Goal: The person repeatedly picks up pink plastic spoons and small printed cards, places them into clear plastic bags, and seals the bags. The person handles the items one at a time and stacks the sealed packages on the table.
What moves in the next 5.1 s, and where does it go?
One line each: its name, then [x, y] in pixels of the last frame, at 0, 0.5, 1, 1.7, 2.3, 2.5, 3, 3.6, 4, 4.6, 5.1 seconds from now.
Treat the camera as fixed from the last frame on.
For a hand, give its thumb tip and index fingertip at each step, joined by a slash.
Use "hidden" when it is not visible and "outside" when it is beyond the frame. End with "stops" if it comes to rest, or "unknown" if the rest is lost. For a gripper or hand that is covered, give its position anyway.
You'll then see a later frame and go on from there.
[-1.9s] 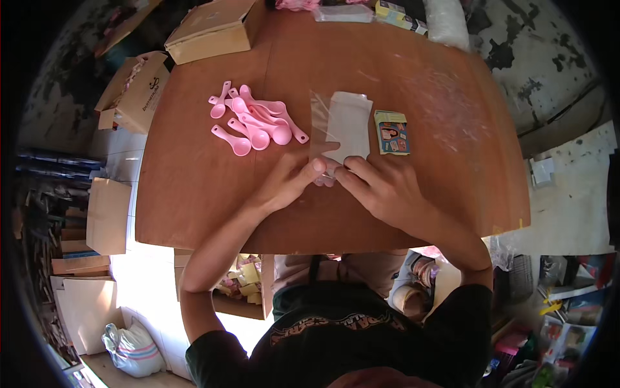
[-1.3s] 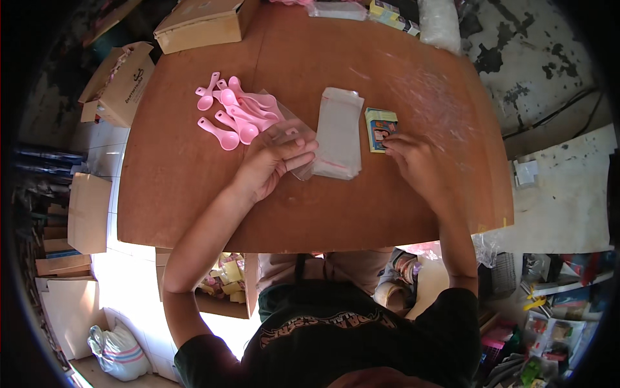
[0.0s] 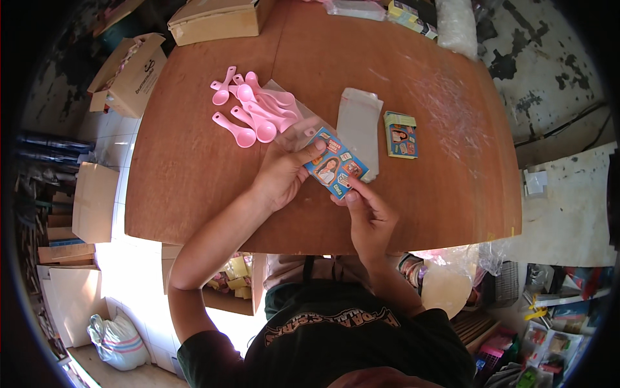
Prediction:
clear plastic bag: [299, 128] [316, 141] [319, 138] [323, 146] [302, 160] [301, 159] [300, 158] [303, 154] [306, 154] [318, 159] [319, 161]
blue printed card with yellow back: [334, 163] [339, 170] [333, 154] [337, 151] [300, 151] [300, 151] [299, 151] [296, 141] [295, 137] [301, 144] [302, 141]
left hand: [321, 141]/[319, 121] [338, 162]/[335, 140] [329, 152]/[331, 141] [337, 168]/[340, 150] [300, 133]/[309, 119] [298, 130]/[309, 120] [291, 129]/[306, 119] [300, 137]/[321, 127] [311, 147]/[337, 138] [307, 137]/[316, 120] [318, 145]/[324, 125]
right hand: [348, 195]/[351, 177] [353, 182]/[362, 169] [349, 188]/[353, 174] [355, 181]/[354, 176] [326, 202]/[324, 184] [320, 208]/[320, 180] [316, 216]/[320, 178] [308, 218]/[319, 170] [308, 217]/[319, 168] [344, 189]/[327, 169] [332, 200]/[325, 168]

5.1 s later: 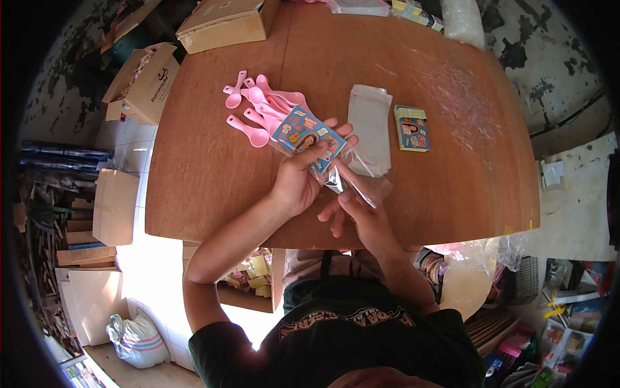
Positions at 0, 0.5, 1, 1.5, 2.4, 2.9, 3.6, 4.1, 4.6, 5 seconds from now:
clear plastic bag: [327, 157] [249, 126] [249, 122] [253, 122] [266, 126] [265, 126] [266, 128] [271, 130] [289, 134] [287, 132]
blue printed card with yellow back: [308, 139] [223, 116] [226, 116] [228, 116] [243, 118] [242, 118] [245, 119] [253, 119] [273, 123] [271, 121]
pink plastic spoon: hidden [304, 114] [308, 111] [316, 97] [317, 151] [312, 151] [307, 146] [310, 142] [306, 144] [304, 145]
left hand: [325, 141]/[332, 122] [211, 96]/[233, 87] [211, 96]/[233, 86] [214, 95]/[235, 87] [223, 96]/[253, 93] [222, 97]/[252, 93] [222, 97]/[255, 90] [230, 97]/[259, 94] [255, 101]/[290, 97] [247, 102]/[287, 95]
right hand: [341, 194]/[334, 164] [336, 175]/[326, 158] [327, 133]/[336, 131] [348, 96]/[351, 98] [366, 168]/[359, 162] [359, 169]/[352, 162] [355, 165]/[352, 159] [357, 162]/[353, 156] [352, 162]/[346, 153] [357, 166]/[348, 158]

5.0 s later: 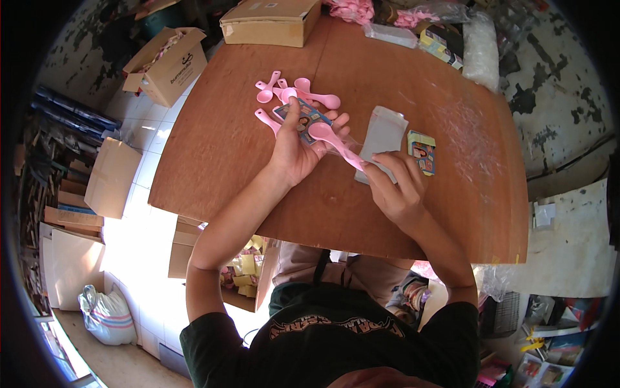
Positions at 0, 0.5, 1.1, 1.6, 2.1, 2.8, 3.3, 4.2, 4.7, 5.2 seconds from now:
clear plastic bag: [316, 134] [345, 144] [421, 136] [412, 206] [401, 219] [418, 204] [408, 193] [388, 191] [386, 199] [380, 211]
blue printed card with yellow back: [303, 120] [327, 129] [365, 175] [405, 229] hidden hidden [399, 207] [386, 204] [384, 213] [378, 222]
pink plastic spoon: [337, 145] [360, 157] [417, 138] [401, 203] [383, 222] [405, 206] [395, 195] [380, 179] [379, 185] [371, 191]
left hand: [286, 99]/[322, 101] [321, 111]/[343, 115] [336, 154]/[331, 130] [404, 180]/[409, 167] [392, 208]/[408, 193] [396, 193]/[404, 172] [398, 179]/[401, 171] [390, 181]/[390, 159] [372, 171]/[379, 164] [353, 179]/[370, 179]
right hand: [374, 174]/[369, 165] [383, 179]/[385, 168] [446, 135]/[443, 124] [434, 179]/[431, 169] [425, 198]/[429, 194] [514, 150]/[510, 146] [416, 194]/[416, 173] [409, 178]/[404, 168] [408, 179]/[405, 169] [408, 190]/[400, 187]

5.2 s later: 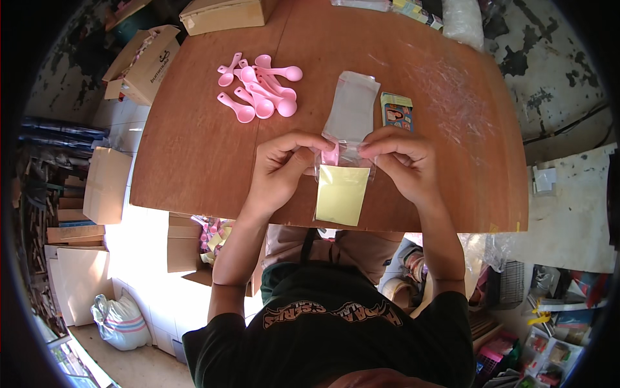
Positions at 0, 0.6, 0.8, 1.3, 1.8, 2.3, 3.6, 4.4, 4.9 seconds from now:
clear plastic bag: hidden hidden hidden [350, 113] [351, 112] [343, 166] [337, 178] [329, 188] [333, 174]
blue printed card with yellow back: [397, 114] [397, 114] [397, 114] [397, 114] [397, 114] [397, 114] [373, 134] [352, 151] [335, 178]
left hand: [309, 149]/[327, 147] [311, 151]/[323, 149] [328, 172]/[326, 150] [254, 251]/[257, 236] [321, 245]/[334, 224] [339, 176]/[340, 158] [333, 169]/[335, 146] [343, 172]/[347, 142] [346, 164]/[353, 146]
right hand: [375, 155]/[363, 152] [375, 166]/[364, 159] [356, 178]/[358, 158] [358, 145]/[358, 137] [361, 130]/[360, 128] [359, 173]/[359, 172] [408, 132]/[405, 129] [384, 139]/[384, 131] [360, 167]/[356, 155]

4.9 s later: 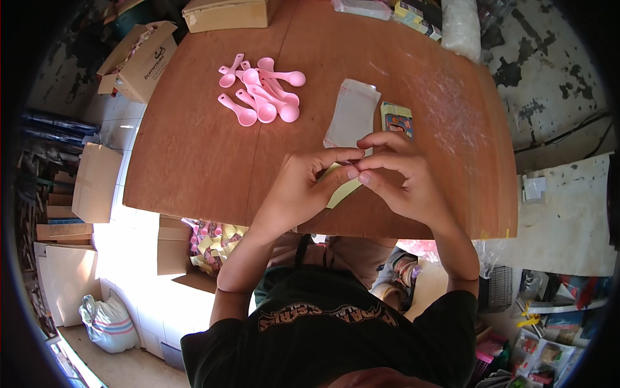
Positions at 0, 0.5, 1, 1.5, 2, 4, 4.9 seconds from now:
clear plastic bag: [341, 182] [311, 170] [280, 158] [236, 175] [233, 168] [310, 169] [368, 169]
blue printed card with yellow back: [341, 186] [308, 162] [273, 137] [215, 168] [213, 164] [280, 149] [344, 200]
pink plastic spoon: [232, 71] [232, 71] [232, 71] [230, 70] [225, 70] [332, 184] [371, 140]
left hand: [350, 172]/[357, 155] [372, 167]/[381, 154] [244, 152]/[289, 132] [196, 155]/[212, 139] [191, 151]/[209, 135] [286, 147]/[284, 115] [361, 170]/[344, 120]
right hand: [365, 176]/[361, 165] [359, 200]/[351, 187] [323, 180]/[305, 162] [244, 55]/[234, 53] [234, 64]/[232, 60] [363, 197]/[347, 171] [381, 134]/[383, 148]

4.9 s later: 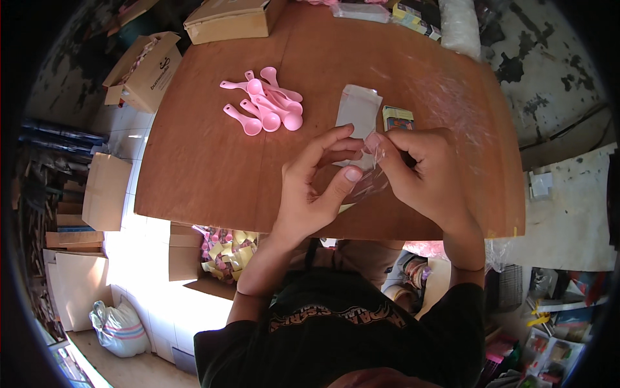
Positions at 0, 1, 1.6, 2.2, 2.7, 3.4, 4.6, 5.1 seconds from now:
clear plastic bag: [366, 175] [362, 194] [368, 182] [353, 171] [355, 181] [354, 200] hidden hidden
pink plastic spoon: [370, 145] hidden [353, 198] [357, 168] [353, 170] [352, 181] hidden hidden
left hand: [361, 176]/[344, 127] [361, 183]/[368, 166] [344, 181]/[349, 160] [356, 169]/[347, 139] [352, 169]/[351, 150] [329, 170]/[340, 163] [257, 261]/[264, 250] [316, 283]/[322, 279]
right hand: [379, 139]/[382, 154] [385, 173]/[387, 167] [496, 113]/[487, 115] [373, 169]/[375, 154] [375, 163]/[369, 154] [380, 177]/[372, 173] [368, 173]/[365, 167] [359, 144]/[359, 142]

